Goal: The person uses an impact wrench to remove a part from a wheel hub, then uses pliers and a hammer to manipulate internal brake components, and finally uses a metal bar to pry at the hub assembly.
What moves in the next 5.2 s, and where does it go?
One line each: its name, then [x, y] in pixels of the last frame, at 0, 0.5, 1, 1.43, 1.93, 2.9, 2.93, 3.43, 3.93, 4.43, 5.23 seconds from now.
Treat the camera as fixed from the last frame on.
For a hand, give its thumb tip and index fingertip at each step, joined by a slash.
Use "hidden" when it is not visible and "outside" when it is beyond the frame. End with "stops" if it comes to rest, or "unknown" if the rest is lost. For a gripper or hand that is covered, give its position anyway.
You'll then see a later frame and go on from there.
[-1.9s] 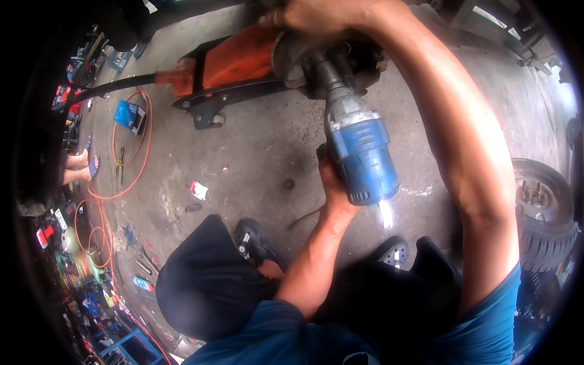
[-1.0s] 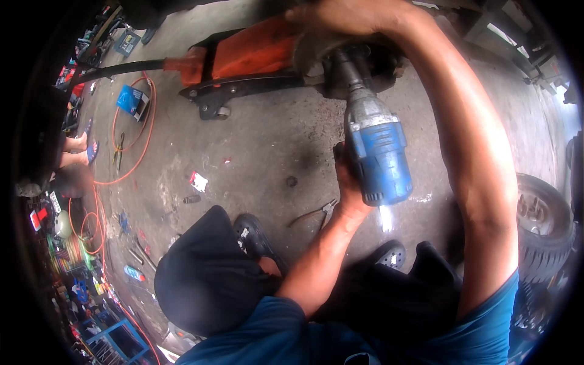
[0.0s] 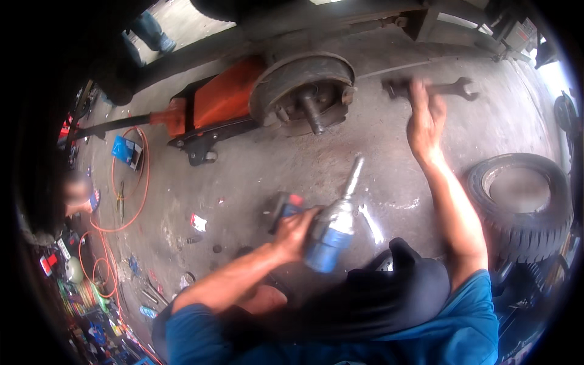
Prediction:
blue cordless impact wrench: [328, 230] [238, 210] [258, 208] stops
small silver open-ended spanner: [431, 89] [335, 240] [337, 259] stops
orange-handled pliers: [306, 240] [306, 240] [314, 236] [316, 225] [368, 186] [353, 142] [353, 142] [356, 141] [367, 141] [376, 144] [369, 149]
left hand: [322, 235]/[322, 206] [219, 218]/[222, 198] [269, 252]/[273, 236] [293, 236]/[287, 226] [351, 219]/[344, 189] [334, 195]/[334, 172] [334, 196]/[333, 172] [334, 195]/[334, 170] [358, 198]/[339, 156] [359, 190]/[328, 153] [352, 195]/[340, 151]
right hand: [411, 87]/[397, 88] [332, 245]/[344, 254] [325, 235]/[319, 227] [323, 231]/[321, 219] [344, 170]/[328, 162] [341, 130]/[321, 146] [342, 129]/[321, 146] [348, 126]/[325, 145] [354, 122]/[315, 126] [356, 130]/[340, 137] [355, 123]/[333, 124]

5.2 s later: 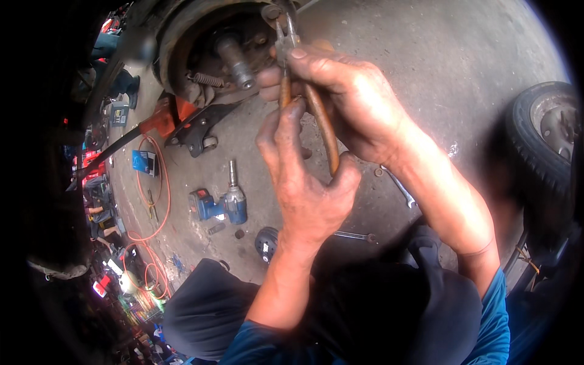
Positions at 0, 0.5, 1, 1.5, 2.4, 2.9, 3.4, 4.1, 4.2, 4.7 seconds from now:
orange-handled pliers: [297, 87] [297, 82] [307, 82] [310, 79] [314, 76] [314, 75] [314, 74] [322, 60] [321, 59] [319, 72]
left hand: [341, 159]/[297, 102] [347, 160]/[297, 100] [357, 159]/[311, 103] [370, 156]/[317, 103] [398, 160]/[303, 82] [407, 168]/[307, 80] [405, 169]/[312, 82] [422, 142]/[326, 56] [418, 140]/[323, 56] [398, 156]/[314, 63]
right hand: [299, 54]/[280, 67] [297, 51]/[278, 61] [300, 42]/[279, 64] [297, 41]/[287, 66] [302, 33]/[295, 67] [301, 31]/[294, 63] [297, 30]/[294, 59] [295, 10]/[289, 46] [295, 14]/[289, 48] [304, 8]/[301, 10]

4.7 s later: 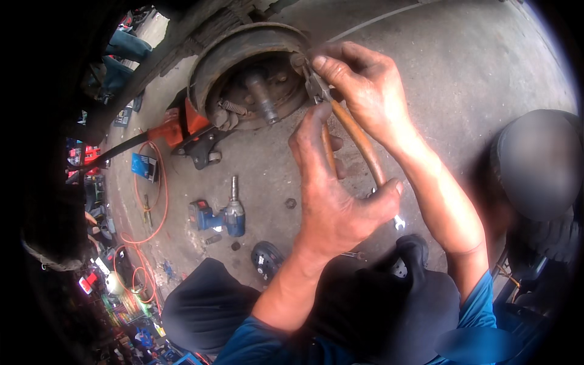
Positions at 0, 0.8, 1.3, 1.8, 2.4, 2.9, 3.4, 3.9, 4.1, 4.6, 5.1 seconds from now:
orange-handled pliers: [331, 117] [349, 181] [354, 205] [340, 177] [306, 145] [303, 138] [299, 137] [310, 135] [310, 144] [323, 125] [323, 124]
left hand: [387, 187]/[329, 109] [368, 226]/[343, 178] [346, 227]/[352, 216] [340, 207]/[343, 193] [334, 202]/[318, 157] [325, 196]/[317, 158] [325, 194]/[314, 143] [335, 189]/[320, 153] [341, 193]/[321, 156] [363, 180]/[333, 142] [362, 182]/[334, 144]
right hand: [325, 61]/[320, 57] [345, 142]/[345, 138] [363, 149]/[364, 145] [346, 158]/[348, 157] [305, 122]/[300, 140] [301, 116]/[296, 132] [293, 115]/[295, 128] [312, 105]/[290, 126] [305, 119]/[295, 127] [323, 106]/[311, 112] [327, 104]/[321, 121]

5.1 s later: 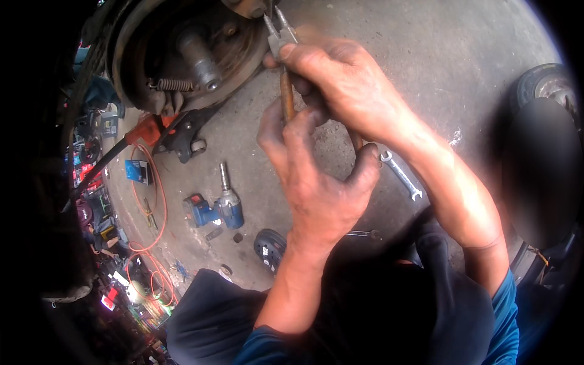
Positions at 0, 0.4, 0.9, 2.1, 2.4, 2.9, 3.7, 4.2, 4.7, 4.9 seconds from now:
orange-handled pliers: [297, 80] [288, 79] [315, 76] [286, 100] [285, 95] [288, 94] [308, 88] [323, 76] [318, 78] [311, 86]
left hand: [365, 152]/[317, 105] [355, 151]/[308, 108] [370, 146]/[310, 95] [349, 166]/[288, 120] [350, 166]/[287, 122] [352, 163]/[294, 117] [404, 146]/[301, 86] [432, 127]/[316, 67] [413, 136]/[310, 66] [396, 152]/[310, 78]
right hand: [293, 49]/[295, 78] [286, 51]/[283, 70] [302, 47]/[288, 61] [283, 51]/[288, 95] [285, 46]/[289, 90] [281, 43]/[282, 88] [284, 30]/[281, 64] [300, 23]/[289, 53] [289, 8]/[286, 15] [283, 15]/[277, 14]

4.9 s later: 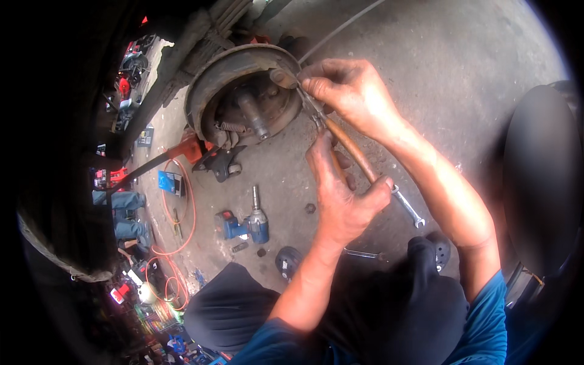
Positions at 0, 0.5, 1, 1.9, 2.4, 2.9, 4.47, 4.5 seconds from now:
orange-handled pliers: [332, 132] [338, 161] [363, 206] [366, 211] stops
small rusty oval link plate: [284, 78] [284, 78] [284, 78] [290, 76] [288, 78] [292, 76] [331, 214] [331, 214]
left hand: [388, 184]/[331, 129] [362, 207]/[330, 155] [362, 244]/[360, 219] [268, 144]/[256, 132] [286, 88]/[276, 84] [286, 87]/[282, 82] [228, 243]/[225, 231] [233, 244]/[230, 233]
right hand: [313, 84]/[308, 78] [326, 112]/[328, 101] [376, 168]/[378, 163] [296, 81]/[303, 65] [300, 80]/[300, 71] [305, 76]/[303, 72] [352, 167]/[355, 150] [344, 173]/[347, 155]

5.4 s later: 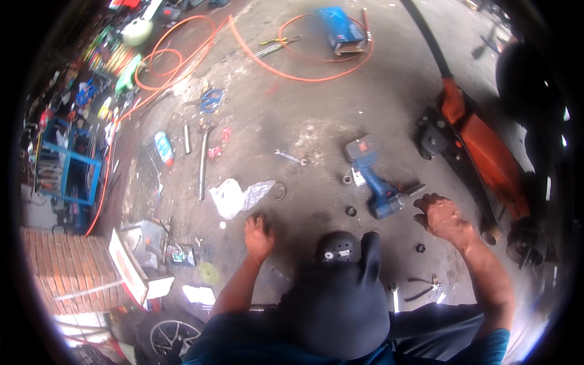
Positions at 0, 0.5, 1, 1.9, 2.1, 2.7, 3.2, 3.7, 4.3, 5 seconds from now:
long steel pry bar: hidden hidden hidden [230, 102] [216, 133] [361, 162] [521, 197] [527, 209] [506, 178] [519, 200]
left hand: [273, 229]/[265, 216] [247, 155]/[243, 147] [250, 75]/[248, 69] [222, 111]/[217, 108] [214, 133]/[210, 131] [344, 132]/[351, 146] [540, 148]/[522, 165] [518, 149]/[509, 175] [501, 112]/[503, 128] [502, 144]/[501, 169]
right hand: [420, 217]/[420, 205] [324, 151]/[325, 136] [297, 121]/[302, 102] [293, 123]/[300, 104] [292, 121]/[299, 101] [370, 187]/[381, 181] [501, 225]/[509, 211] [555, 221]/[548, 220] [552, 222]/[549, 219] [554, 231]/[548, 223]

